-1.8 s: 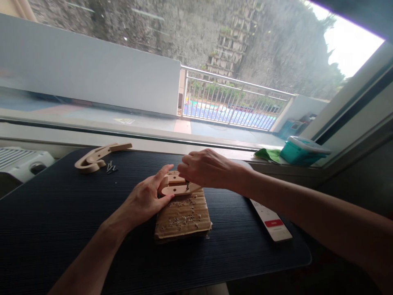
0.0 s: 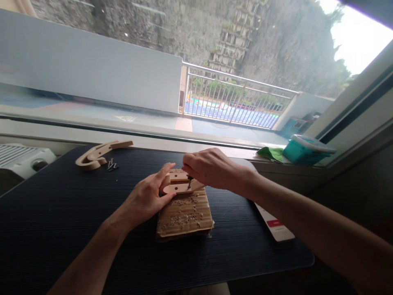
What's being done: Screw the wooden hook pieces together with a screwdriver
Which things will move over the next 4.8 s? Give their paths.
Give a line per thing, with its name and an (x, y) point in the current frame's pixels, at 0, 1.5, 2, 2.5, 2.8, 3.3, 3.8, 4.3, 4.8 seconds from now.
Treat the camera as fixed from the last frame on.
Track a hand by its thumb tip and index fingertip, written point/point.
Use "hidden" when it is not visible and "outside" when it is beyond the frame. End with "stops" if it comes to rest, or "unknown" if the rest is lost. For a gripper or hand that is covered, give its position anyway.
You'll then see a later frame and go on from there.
right hand: (185, 166)/(190, 169) (192, 165)/(194, 170) (191, 164)/(194, 168) (193, 167)/(193, 173) (190, 166)/(193, 170) (190, 167)/(196, 172) (190, 164)/(195, 167) (188, 169)/(196, 172) (198, 161)/(200, 168)

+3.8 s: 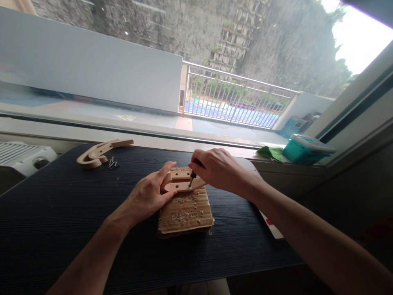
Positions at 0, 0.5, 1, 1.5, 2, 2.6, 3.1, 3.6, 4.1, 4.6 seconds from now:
small black-handled screwdriver: (193, 174) (193, 178) (195, 173) (197, 175) (195, 175) (192, 183) (197, 171) (195, 175) (196, 173) (193, 176)
right hand: (191, 163)/(196, 166) (189, 168)/(197, 171) (199, 160)/(201, 167) (200, 170)/(200, 173) (193, 164)/(198, 167) (186, 173)/(196, 178) (194, 153)/(202, 161) (194, 165)/(200, 171) (193, 158)/(201, 167) (199, 172)/(200, 178)

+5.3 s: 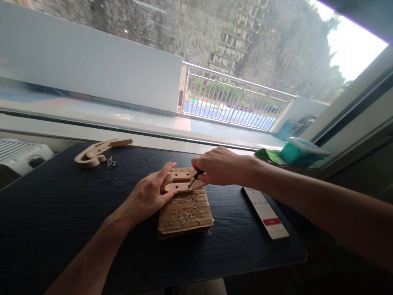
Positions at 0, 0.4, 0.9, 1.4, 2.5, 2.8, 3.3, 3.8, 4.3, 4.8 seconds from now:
small black-handled screwdriver: (197, 175) (192, 181) (192, 183) (194, 178) (192, 177) (188, 180) (190, 178) (188, 179) (191, 177) (190, 177)
left hand: (175, 189)/(175, 162) (175, 189)/(176, 163) (175, 190)/(174, 163) (174, 190)/(166, 165) stops
right hand: (201, 175)/(199, 172) (197, 173)/(198, 178) (195, 177)/(192, 174) (199, 176)/(196, 177) (194, 172)/(195, 173) (192, 172)/(198, 178) (193, 177)/(193, 176) (191, 171)/(195, 177) (192, 174)/(195, 175) (194, 171)/(193, 177)

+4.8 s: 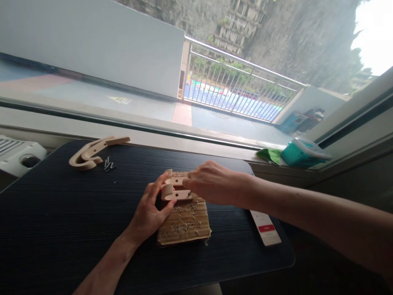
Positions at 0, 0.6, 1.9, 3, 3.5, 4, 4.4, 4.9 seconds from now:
small black-handled screwdriver: (190, 193) (194, 189) (192, 205) hidden (192, 205) (192, 205) (194, 202) (196, 203)
left hand: (173, 198)/(167, 173) (173, 198)/(167, 173) (175, 205)/(172, 180) stops
right hand: (195, 187)/(194, 193) (198, 183)/(201, 185) (199, 197)/(201, 200) (194, 198)/(197, 203) (196, 204)/(196, 202) (197, 198)/(194, 201) (202, 200)/(196, 199) (199, 197)/(198, 198)

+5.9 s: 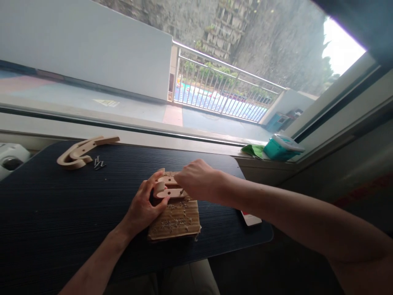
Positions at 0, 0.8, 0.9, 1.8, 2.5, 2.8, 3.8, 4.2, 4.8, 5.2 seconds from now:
small black-handled screwdriver: (183, 191) (183, 191) (184, 190) (184, 188) (183, 189) (185, 187) (184, 188) (187, 186) (183, 188) (185, 183)

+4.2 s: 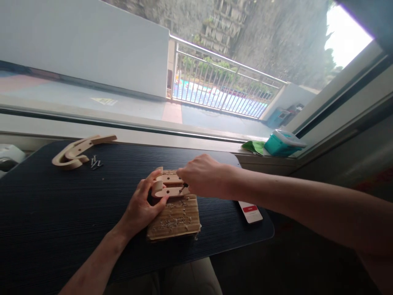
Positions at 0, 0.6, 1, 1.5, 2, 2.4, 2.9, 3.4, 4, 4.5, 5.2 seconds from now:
right hand: (188, 185)/(186, 182) (182, 181)/(185, 181) (187, 181)/(185, 184) (185, 184)/(188, 185) (188, 180)/(189, 183) (183, 183)/(185, 185) (186, 182)/(187, 188) (180, 189)/(184, 189) (185, 184)/(188, 190) (187, 184)/(185, 183) (183, 187)/(186, 186)

